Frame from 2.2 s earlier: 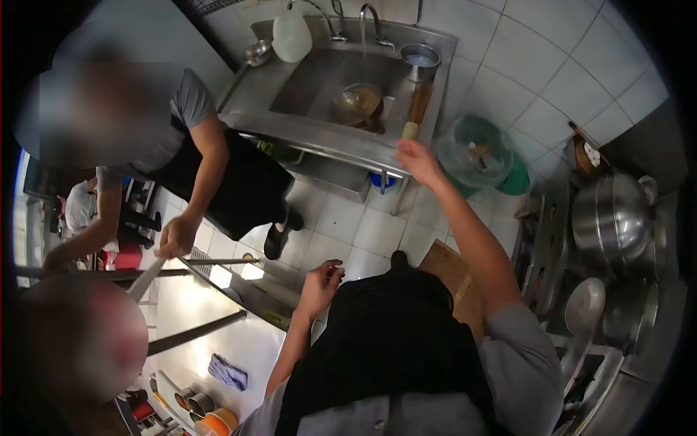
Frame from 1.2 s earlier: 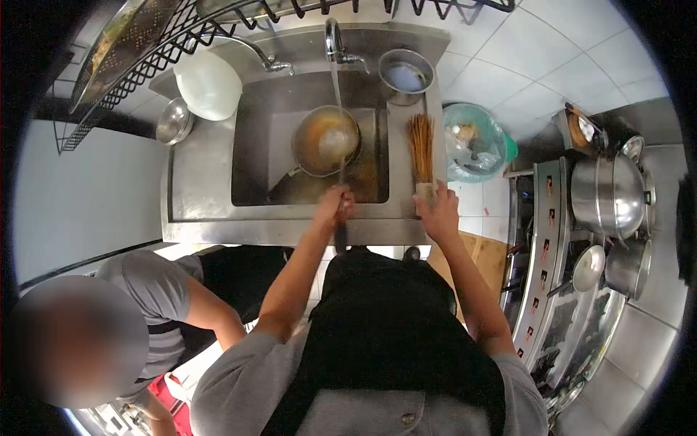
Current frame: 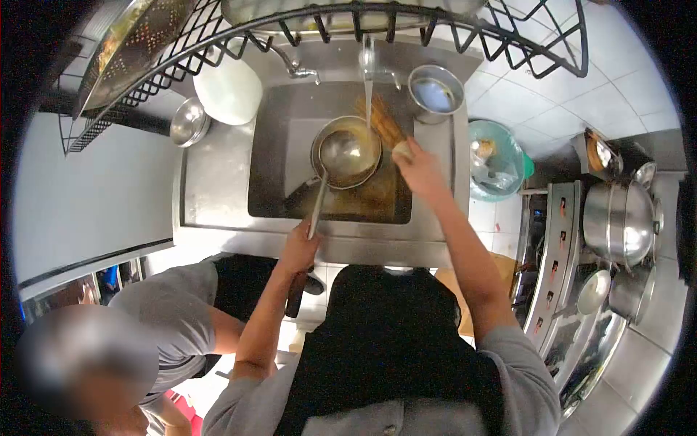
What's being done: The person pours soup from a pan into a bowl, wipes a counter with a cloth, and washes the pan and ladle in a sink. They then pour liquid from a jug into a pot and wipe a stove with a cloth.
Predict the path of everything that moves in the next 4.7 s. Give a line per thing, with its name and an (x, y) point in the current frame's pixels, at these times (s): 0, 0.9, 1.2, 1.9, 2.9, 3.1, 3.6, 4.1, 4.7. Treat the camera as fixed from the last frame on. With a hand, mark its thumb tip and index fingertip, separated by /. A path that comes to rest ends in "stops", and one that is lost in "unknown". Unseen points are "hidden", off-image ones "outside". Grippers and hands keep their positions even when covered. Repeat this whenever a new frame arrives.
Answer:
long-handled steel ladle: (322, 190) (326, 183) (323, 187) (313, 182) (321, 186) (328, 197) (357, 205) (379, 181) (411, 194)
bamboo wok brush: (390, 131) (388, 154) (388, 150) (404, 146) (393, 139) (378, 152) (377, 167) (431, 178) (431, 180)
left hand: (318, 230)/(315, 213) (291, 225)/(294, 204) (290, 232)/(289, 222) (309, 231)/(300, 225) (314, 234)/(318, 236) (324, 224)/(336, 227) (350, 211)/(349, 222) (396, 183)/(399, 192) (371, 97)/(382, 96)
right hand: (395, 154)/(403, 140) (396, 176)/(405, 155) (397, 174)/(406, 154) (411, 184)/(422, 163) (403, 183)/(410, 163) (387, 190)/(397, 167) (388, 191)/(393, 172) (443, 212)/(443, 204) (431, 252)/(426, 249)

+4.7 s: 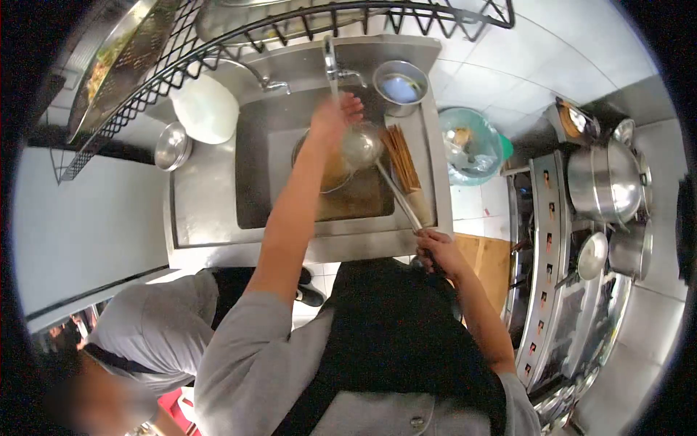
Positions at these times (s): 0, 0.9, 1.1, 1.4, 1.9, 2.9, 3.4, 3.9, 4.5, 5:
long-handled steel ladle: (388, 180) (384, 178) (397, 177) (404, 181) (414, 184) (514, 242) (519, 351) (492, 376) (506, 371) (510, 365)
white plastic jug: (206, 108) (206, 108) (206, 108) (206, 108) (209, 109) (351, 200) (618, 279) (659, 271) (655, 248) (655, 234)
left hand: (340, 98)/(349, 96) (285, 105)/(300, 110) (283, 74)/(297, 82) (278, 68)/(281, 74) (185, 93)/(185, 105) (308, 165)/(304, 186) (648, 236)/(634, 241) (676, 255)/(672, 249) (662, 255)/(663, 246) (659, 247)/(661, 236)
right hand: (418, 236)/(413, 234) (439, 252)/(439, 231) (446, 259)/(447, 239) (453, 266)/(455, 245) (464, 272)/(468, 252) (517, 327)/(513, 323) (499, 385)/(496, 382) (472, 393)/(470, 392) (495, 379)/(491, 378) (498, 372)/(496, 372)

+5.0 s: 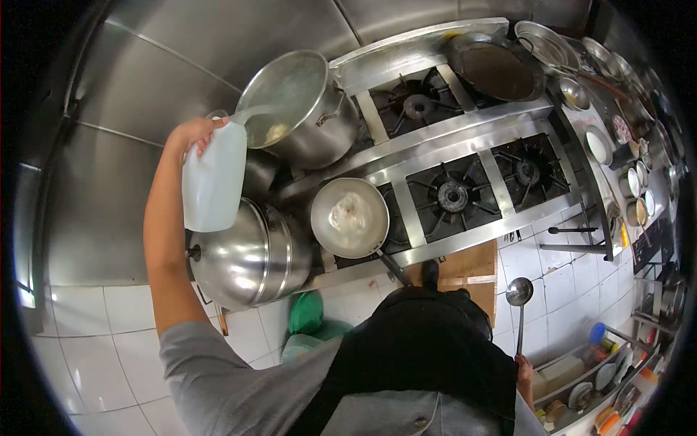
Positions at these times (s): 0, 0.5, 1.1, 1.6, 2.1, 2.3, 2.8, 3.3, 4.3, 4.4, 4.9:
long-handled steel ladle: (522, 314) (521, 318) (514, 315) (506, 305) (475, 309) (460, 323) (424, 353) (392, 376) (390, 387) (390, 384) (401, 380)
white plastic jug: (213, 174) (200, 167) (185, 145) (154, 169) (203, 408) outside outside outside outside stops
left hand: (229, 114)/(209, 133) (216, 105)/(194, 124) (188, 79)/(173, 102) (113, 133)/(116, 157) (158, 413)/(178, 421) outside outside outside outside outside outside
right hand: (518, 352)/(517, 355) (518, 356)/(516, 360) (509, 356)/(506, 359) (528, 336)/(526, 337) (542, 186)/(542, 182) (479, 174)/(479, 167) (393, 304)/(395, 296) (412, 386)/(418, 382) (410, 400)/(415, 401) (415, 399)/(418, 397) (427, 394)/(430, 392)

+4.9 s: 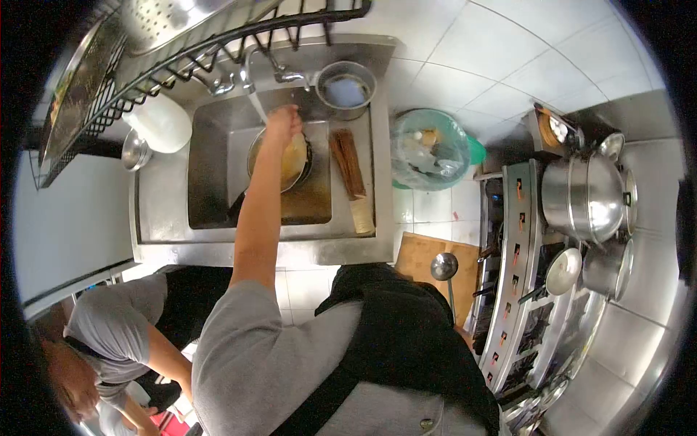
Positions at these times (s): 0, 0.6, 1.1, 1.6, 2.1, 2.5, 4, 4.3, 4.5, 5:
long-handled steel ladle: (450, 287) (442, 299) (441, 316) (431, 341) (474, 394) (503, 418) stops
gray cleaning cloth: hidden hidden hidden hidden outside outside (479, 432) (485, 433) (500, 411) (520, 347)
left hand: (288, 96)/(296, 102) (276, 112)/(285, 116) (289, 48)/(301, 60) (421, 111)/(405, 109) (424, 272)/(420, 260) (441, 274)/(436, 268) (494, 324)/(489, 322) (482, 314)/(482, 312) (484, 297)/(481, 298) (467, 267)/(465, 268)
right hand: (453, 325)/(449, 325) (442, 343)/(439, 342) (441, 345)/(436, 348) (428, 362)/(423, 366) (455, 420)/(455, 415) (491, 431)/(490, 429) outside outside (500, 419)/(502, 417) (508, 343)/(513, 341)

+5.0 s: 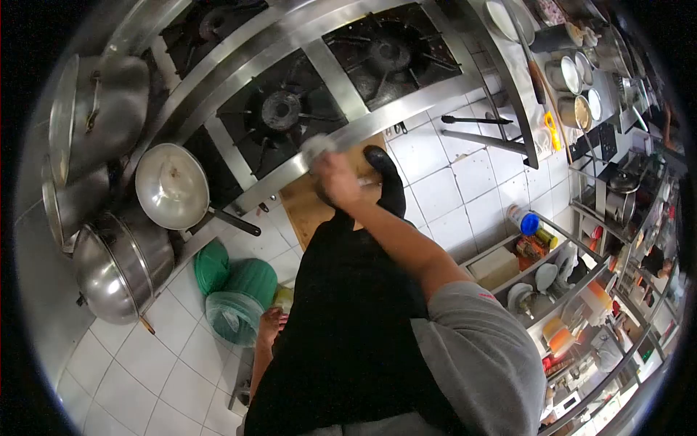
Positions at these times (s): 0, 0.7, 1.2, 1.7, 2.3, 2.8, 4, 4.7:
gray cleaning cloth: (319, 156) (323, 150) (444, 19) (455, 46) (310, 23) (346, 21) (221, 86) (351, 103)
left hand: (279, 308)/(281, 309) (274, 287)/(278, 294) (286, 266)/(300, 268) (306, 264)/(310, 267) (314, 274)/(315, 274) (305, 276)/(312, 276) (263, 266)/(272, 263) (275, 260)/(281, 260)
right hand: (330, 170)/(323, 156) (335, 156)/(332, 148) (449, 27)/(441, 18) (462, 54)/(457, 48) (324, 30)/(326, 32) (339, 27)/(338, 22) (224, 104)/(222, 96) (365, 126)/(356, 123)

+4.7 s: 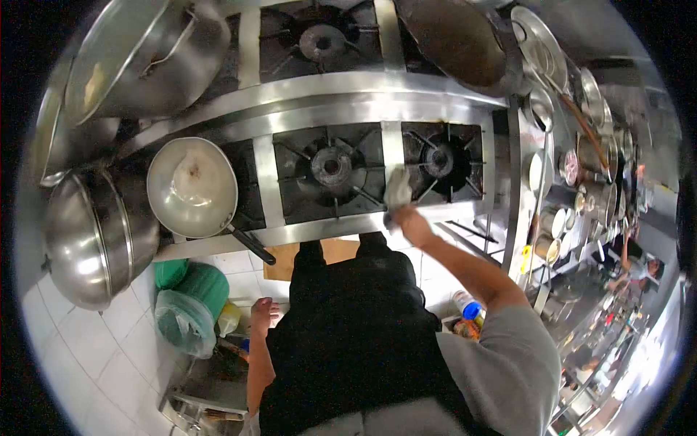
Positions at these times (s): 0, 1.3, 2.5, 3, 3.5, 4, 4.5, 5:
gray cleaning cloth: (397, 193) (283, 120) (330, 220) (360, 221) (417, 213) (474, 215) (515, 268) hidden
left hand: (269, 296)/(271, 297) (214, 268)/(223, 282) (203, 258)/(217, 270) (219, 245)/(228, 248) (215, 251)/(214, 256) (264, 270)/(268, 279) (294, 261)/(293, 266) (283, 297)/(287, 297)
right hand: (400, 217)/(393, 211) (284, 125)/(284, 115) (340, 235)/(325, 224) (374, 242)/(365, 225) (425, 229)/(427, 215) (450, 217)/(468, 213) (521, 269)/(517, 262) (466, 233)/(467, 218)

